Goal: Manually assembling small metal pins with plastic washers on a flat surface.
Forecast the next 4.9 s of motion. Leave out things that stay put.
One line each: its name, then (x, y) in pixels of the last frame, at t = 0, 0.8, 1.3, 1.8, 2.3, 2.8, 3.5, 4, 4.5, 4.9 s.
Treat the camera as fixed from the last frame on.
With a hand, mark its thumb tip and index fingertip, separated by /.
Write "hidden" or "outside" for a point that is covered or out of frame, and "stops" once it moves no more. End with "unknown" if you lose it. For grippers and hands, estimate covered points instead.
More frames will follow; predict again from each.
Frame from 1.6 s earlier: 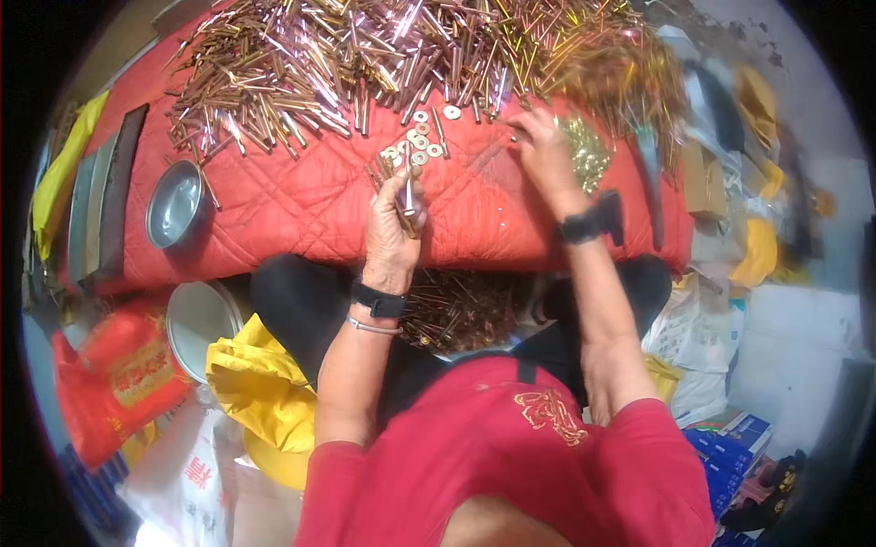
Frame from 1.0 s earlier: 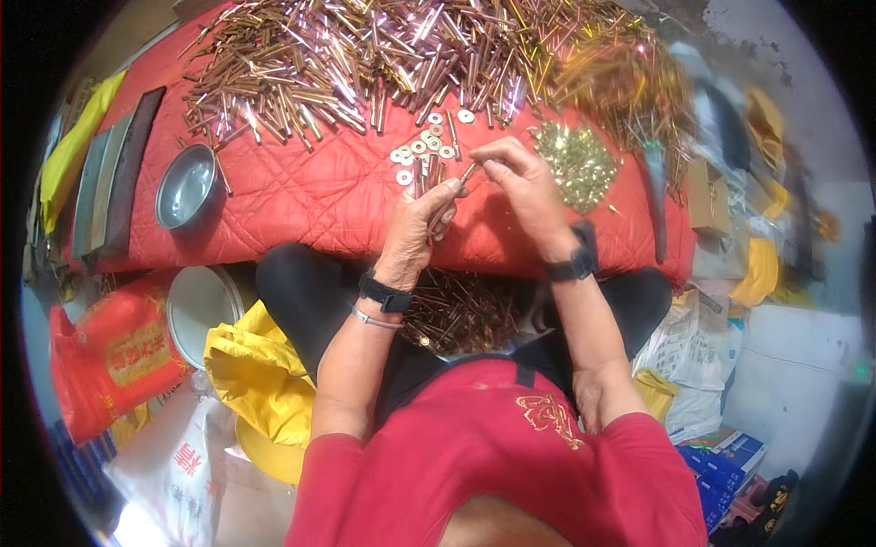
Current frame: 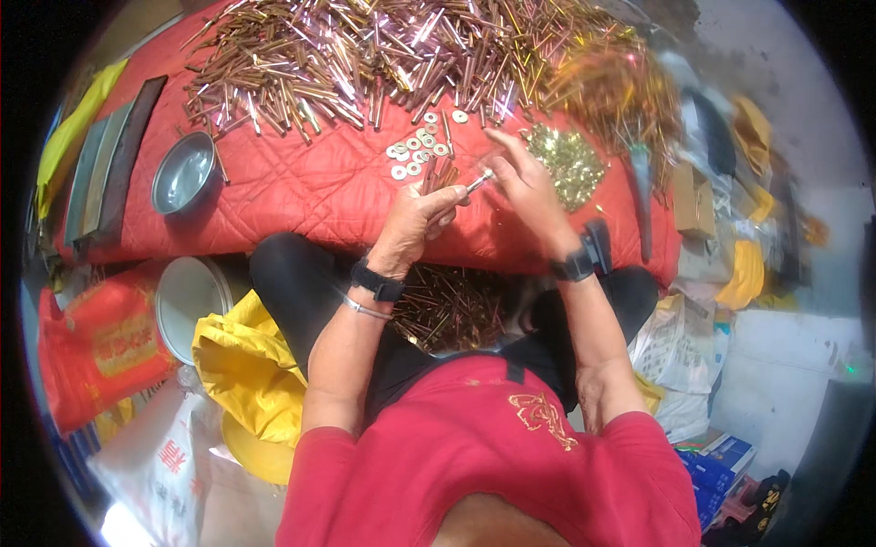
bunch of copper-coloured metal tubes: (438, 175) (441, 178) (439, 180) (444, 186) (450, 197) (400, 159) (404, 162) (383, 169) (373, 164) (373, 165)
rose-gold metal tube: (471, 187) (470, 194) (470, 194) (470, 202) (468, 273) hidden hidden hidden hidden hidden
thin gold pin: hidden hidden hidden hidden hidden hidden hidden hidden (478, 161) (444, 151)
left hand: (461, 186)/(463, 201) (464, 194)/(464, 206) (462, 193)/(463, 208) (463, 200)/(464, 213) (468, 214)/(466, 216) (412, 162)/(422, 157) (422, 158)/(422, 158) (391, 168)/(401, 167) (382, 159)/(397, 161) (389, 158)/(401, 156)
right hand: (492, 162)/(488, 137) (488, 170)/(488, 139) (487, 172)/(488, 144) (480, 178)/(469, 159) (499, 189)/(480, 196) (503, 103)/(514, 97) (430, 187)/(428, 173) (520, 97)/(534, 92) (490, 155)/(503, 152) (458, 157)/(459, 155)

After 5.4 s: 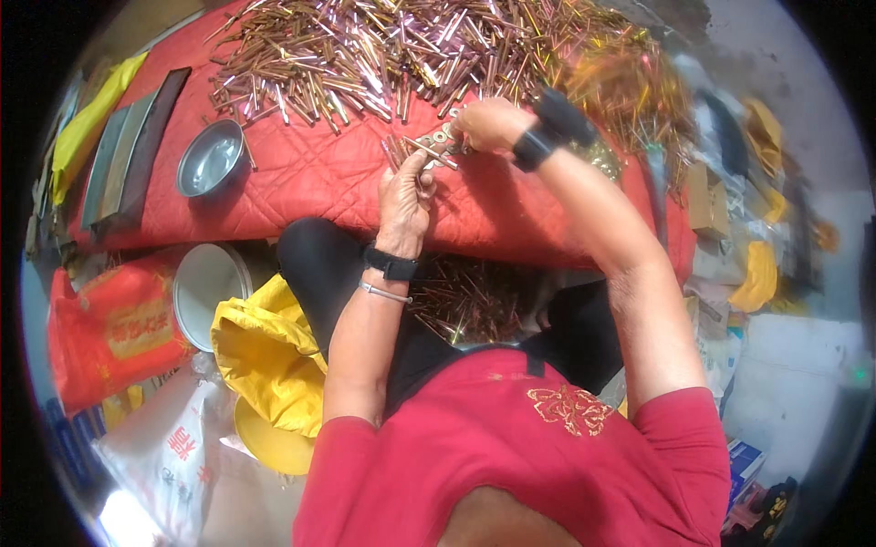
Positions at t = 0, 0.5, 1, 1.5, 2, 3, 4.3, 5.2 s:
bunch of copper-coloured metal tubes: (397, 153) (414, 148) (443, 156) (467, 179) (421, 156) (433, 162) (460, 168) (467, 171)
pink metal tube: (430, 153) (439, 166) (475, 175) (488, 209) (462, 167) (460, 177) (489, 187) (489, 198)
thin gold pin: (458, 142) (478, 144) (491, 158) hidden hidden hidden hidden hidden
left hand: (419, 149)/(425, 145) (432, 153)/(450, 158) (462, 169)/(475, 180) (476, 203)/(478, 210) (437, 151)/(448, 149) (455, 166)/(470, 172) (485, 185)/(490, 197) (489, 187)/(494, 198)
right hand: (471, 141)/(461, 139) (492, 151)/(482, 135) (509, 165)/(496, 151) (524, 200)/(508, 191) (487, 177)/(481, 176) (508, 146)/(499, 138) (517, 163)/(507, 170) (510, 162)/(507, 137)

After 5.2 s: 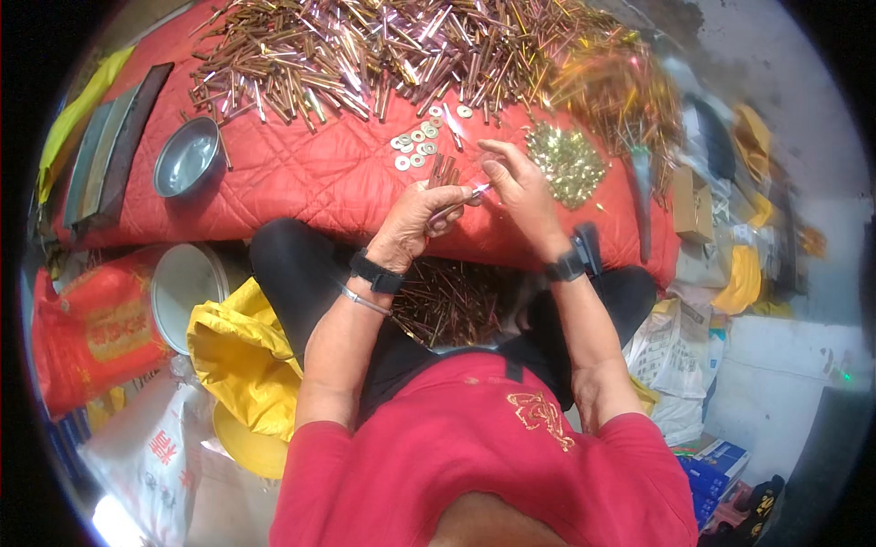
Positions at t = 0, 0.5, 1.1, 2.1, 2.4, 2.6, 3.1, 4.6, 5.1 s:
bunch of copper-coloured metal tubes: (443, 172) (440, 173) (443, 177) (452, 186) (436, 173) (422, 166) (394, 158) (387, 153) (383, 154)
pink metal tube: (465, 200) (464, 198) (469, 200) (451, 226) hidden hidden hidden hidden hidden
rose-gold metal tube: hidden hidden hidden hidden hidden hidden (425, 178) (416, 164) (428, 158)
thin gold pin: hidden hidden hidden hidden hidden hidden (508, 121) (450, 154) (460, 167)
left hand: (466, 189)/(471, 200) (465, 191)/(467, 200) (467, 195)/(468, 205) (473, 204)/(471, 212) (458, 183)/(461, 193) (432, 165)/(445, 165) (409, 158)/(414, 156) (405, 148)/(416, 147) (409, 153)/(411, 145)
right hand: (488, 163)/(486, 137) (486, 167)/(487, 142) (478, 172)/(472, 151) (476, 192)/(461, 183) (535, 103)/(531, 106) (534, 74)/(545, 84) (525, 113)/(522, 112) (461, 159)/(451, 156) (469, 173)/(465, 165)

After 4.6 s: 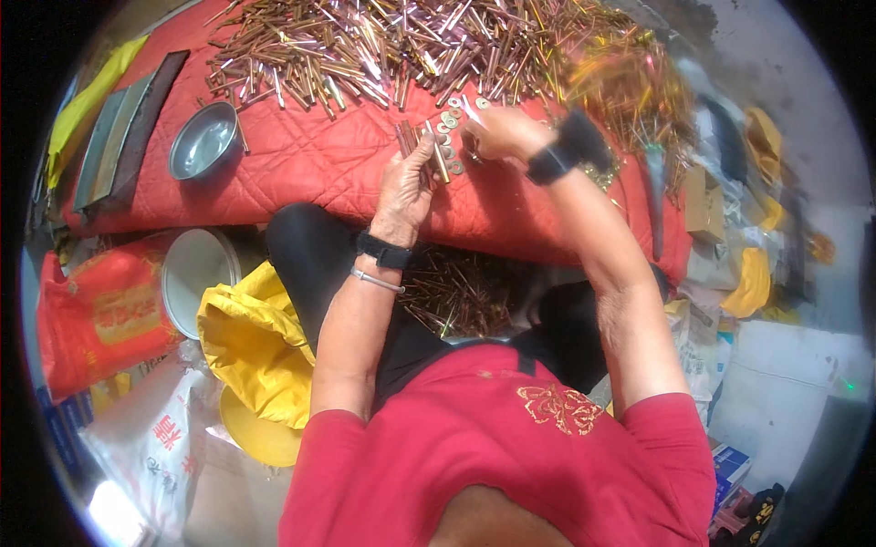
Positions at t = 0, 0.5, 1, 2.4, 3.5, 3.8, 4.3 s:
bunch of copper-coloured metal tubes: (408, 141) (404, 142) (397, 142) (449, 153) (463, 162) stops
rose-gold metal tube: (437, 153) (449, 147) (447, 146) (478, 168) (493, 176) stops
left hand: (425, 137)/(437, 136) (429, 142)/(432, 135) (423, 141)/(424, 135) (475, 164)/(478, 173) (485, 177)/(485, 188) stops
right hand: (480, 150)/(471, 147) (489, 163)/(485, 155) (487, 161)/(482, 153) (500, 154)/(489, 147) (511, 156)/(505, 156) (506, 154)/(501, 130) (506, 156)/(501, 133)

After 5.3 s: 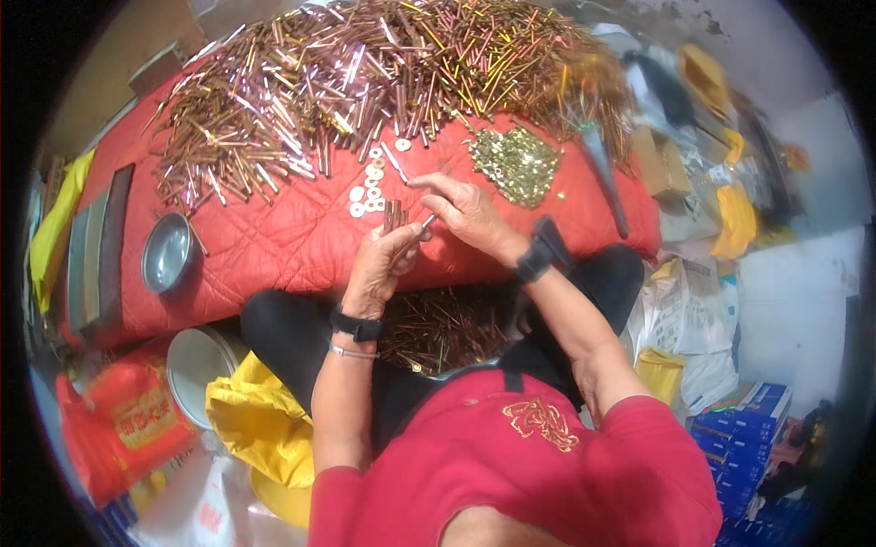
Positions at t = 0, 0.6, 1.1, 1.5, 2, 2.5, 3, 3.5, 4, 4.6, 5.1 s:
bunch of copper-coloured metal tubes: (394, 216) (396, 219) (373, 205) (357, 199) (342, 195) (328, 207) (325, 216) (336, 212) (349, 211) (385, 210) (394, 212)
gold metal tube: hidden hidden hidden hidden hidden (359, 206) (358, 204) (371, 206) (372, 230) (407, 223) (414, 232)
thin gold pin: hidden hidden hidden (488, 131) (427, 207) (395, 213) (400, 203) hidden hidden hidden hidden
left hand: (414, 224)/(421, 234) (418, 229)/(422, 237) (392, 203)/(398, 208) (381, 197)/(386, 199) (358, 194)/(371, 195) (343, 198)/(347, 191) (344, 205)/(349, 195) (357, 202)/(356, 196) (363, 209)/(375, 205) (405, 214)/(416, 218) (412, 224)/(424, 235)
right hand: (425, 201)/(418, 178) (426, 206)/(415, 197) (526, 124)/(524, 121) (501, 131)/(500, 127) (440, 211)/(436, 202) (406, 208)/(399, 206) (413, 205)/(406, 195) (407, 207)/(402, 203) (470, 166)/(467, 159) (431, 194)/(424, 186) (434, 206)/(438, 203)

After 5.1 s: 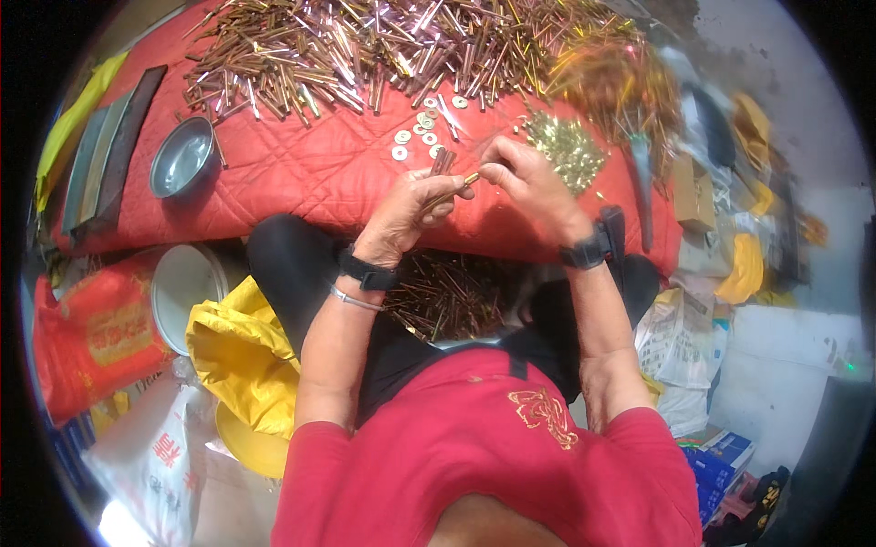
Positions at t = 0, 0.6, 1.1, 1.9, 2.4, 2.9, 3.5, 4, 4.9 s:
bunch of copper-coloured metal tubes: (442, 163) (440, 160) (440, 170) (448, 171) (453, 170) (456, 172) (453, 171) (469, 178) (458, 178)
gold metal tube: (457, 187) (467, 178) (470, 184) (476, 188) (460, 200) (468, 198) (464, 200) (486, 193) (489, 194)
left hand: (459, 179)/(467, 194) (462, 178)/(469, 190) (459, 185)/(466, 196) (465, 188)/(470, 202) (465, 188)/(476, 205) (471, 190)/(478, 205) (469, 188)/(477, 204) (480, 194)/(478, 205) (482, 199)/(480, 199)
right hand: (484, 167)/(488, 166) (489, 169)/(484, 159) (489, 176)/(485, 166) (493, 180)/(488, 171) (494, 180)/(495, 174) (500, 180)/(495, 167) (497, 176)/(491, 171) (500, 183)/(502, 183) (505, 184)/(504, 189)

